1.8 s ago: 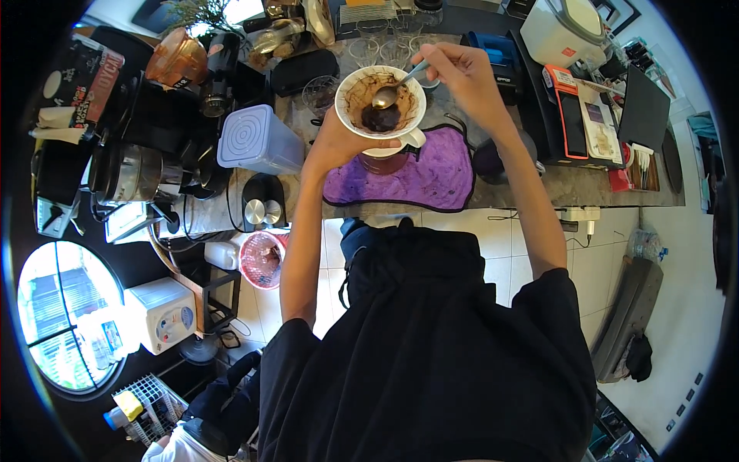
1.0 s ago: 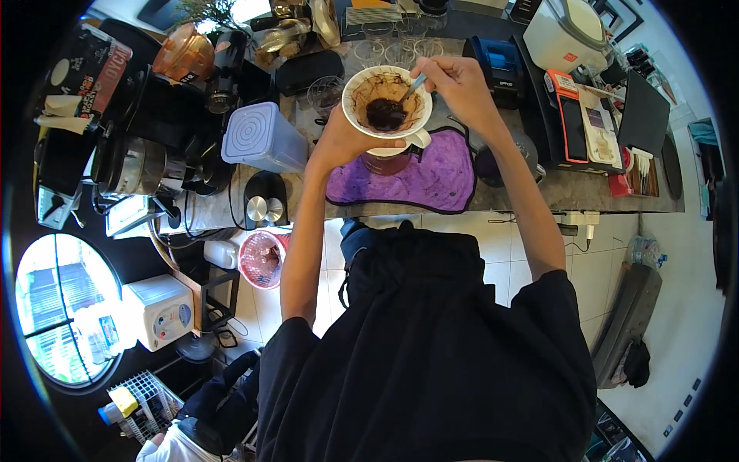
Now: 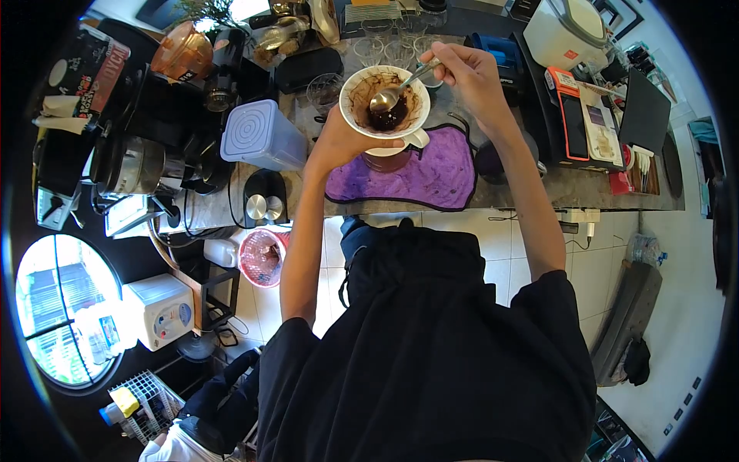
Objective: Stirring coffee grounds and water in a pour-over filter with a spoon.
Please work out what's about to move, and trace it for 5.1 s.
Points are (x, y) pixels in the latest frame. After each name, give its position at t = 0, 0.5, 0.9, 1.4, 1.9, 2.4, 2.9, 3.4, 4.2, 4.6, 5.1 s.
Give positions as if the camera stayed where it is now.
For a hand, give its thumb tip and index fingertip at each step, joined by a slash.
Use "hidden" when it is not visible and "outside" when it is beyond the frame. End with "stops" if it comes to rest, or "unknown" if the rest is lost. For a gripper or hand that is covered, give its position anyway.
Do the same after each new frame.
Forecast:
right hand: (435, 48)/(420, 63) (430, 61)/(417, 76) (424, 58)/(414, 71) (433, 51)/(418, 65) (433, 53)/(419, 69) (428, 64)/(417, 79) (425, 60)/(414, 74) (438, 48)/(422, 60) (432, 50)/(417, 62) (432, 56)/(419, 72) (422, 65)/(414, 78)

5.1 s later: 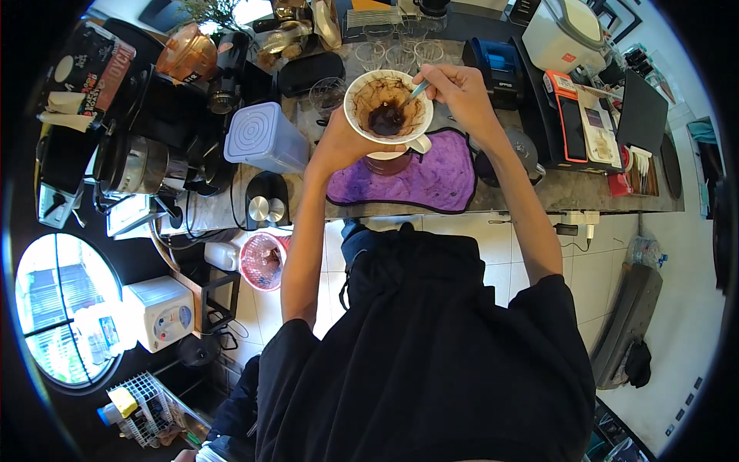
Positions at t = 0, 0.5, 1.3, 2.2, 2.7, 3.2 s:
metal spoon: (415, 94) (413, 83) (413, 81) (397, 96) stops
right hand: (423, 69)/(415, 82) (430, 57)/(420, 69) (431, 53)/(418, 64) (395, 75)/(399, 82) (392, 75)/(396, 77) (388, 77)/(390, 79)

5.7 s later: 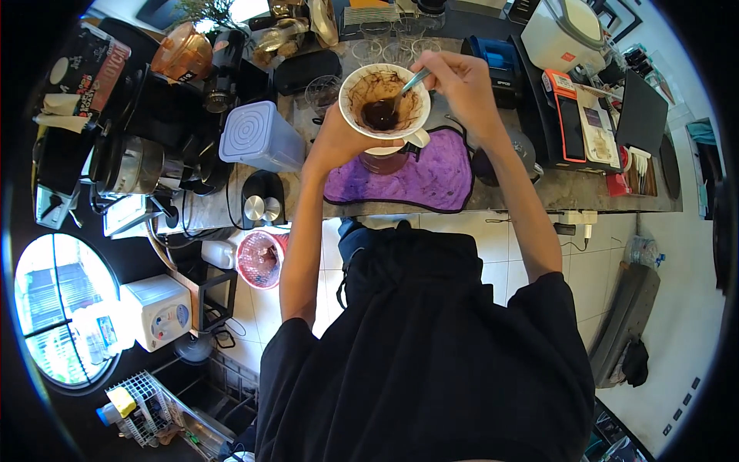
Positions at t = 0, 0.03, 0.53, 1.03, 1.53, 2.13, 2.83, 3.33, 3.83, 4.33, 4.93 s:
right hand: (424, 56)/(414, 72) (427, 54)/(416, 70) (428, 60)/(416, 76) (421, 61)/(413, 74) (430, 53)/(420, 66) (431, 54)/(419, 65) (419, 65)/(411, 79) (422, 54)/(412, 69) (429, 46)/(417, 61) (434, 40)/(420, 54) (428, 51)/(417, 65)

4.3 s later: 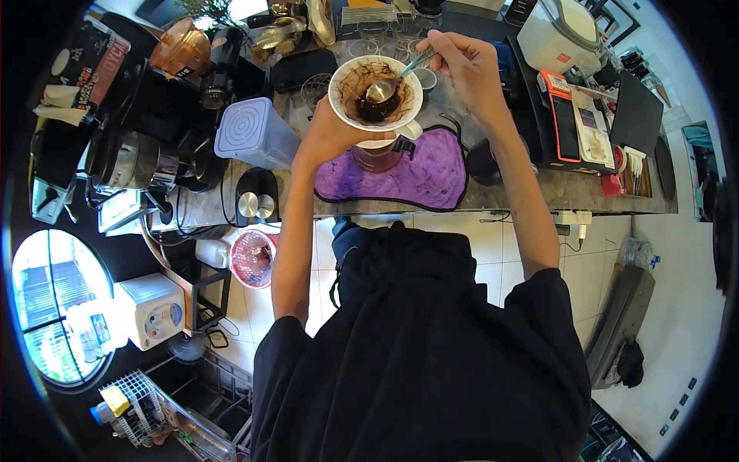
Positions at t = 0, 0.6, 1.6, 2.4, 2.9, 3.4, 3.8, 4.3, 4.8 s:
metal spoon: (405, 72) (406, 77) (396, 89) (386, 90) (386, 88) (384, 91) (400, 86) (405, 86) (407, 85)
right hand: (430, 37)/(416, 51) (424, 48)/(413, 62) (399, 66)/(401, 74) (385, 71)/(392, 78) (383, 71)/(387, 74) (383, 72)/(389, 78) (407, 63)/(402, 74) (416, 61)/(408, 74) (424, 58)/(414, 69)

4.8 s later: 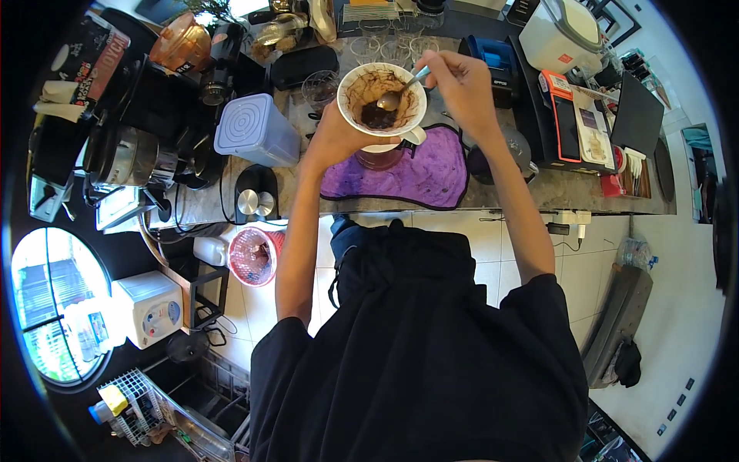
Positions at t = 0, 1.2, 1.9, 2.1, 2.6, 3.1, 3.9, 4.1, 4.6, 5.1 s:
metal spoon: (410, 83) (392, 90) (384, 78) (387, 78) (397, 81) (405, 86) (408, 89) (409, 83) (411, 77) (411, 74)
right hand: (428, 56)/(417, 68) (392, 72)/(396, 79) (380, 61)/(384, 66) (378, 61)/(380, 64) (404, 55)/(400, 66) (418, 60)/(409, 74) (420, 64)/(412, 77) (435, 52)/(420, 65) (424, 52)/(417, 62) (438, 51)/(427, 59)

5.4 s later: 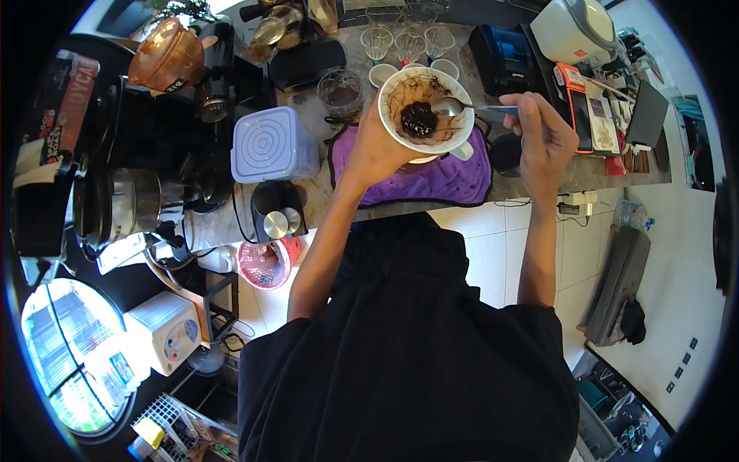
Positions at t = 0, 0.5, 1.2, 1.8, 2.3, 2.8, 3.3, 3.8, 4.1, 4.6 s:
white pour-over dripper with coffee filter: (426, 112) (419, 111) (407, 112) (399, 106) (402, 113) (403, 95) (413, 91) (418, 104) (420, 104) (418, 87)
metal spoon: (482, 109) (474, 108) (467, 78) (456, 50) (462, 47) (457, 31) (467, 38) (451, 89) (449, 91) (451, 71)
left hand: (442, 152)/(416, 84) (438, 146)/(408, 89) (429, 144)/(395, 92) (428, 143)/(390, 84) (430, 150)/(393, 88) (428, 134)/(398, 76) (445, 134)/(410, 72) (437, 137)/(408, 83) (439, 138)/(410, 87) (442, 129)/(414, 73)
right hand: (520, 99)/(504, 95) (515, 94)/(496, 95) (510, 50)/(486, 56) (505, 18)/(480, 24) (508, 11)/(485, 23) outside/(479, 7) outside/(485, 13) (466, 62)/(453, 70) (464, 65)/(450, 75) (467, 44)/(449, 55)

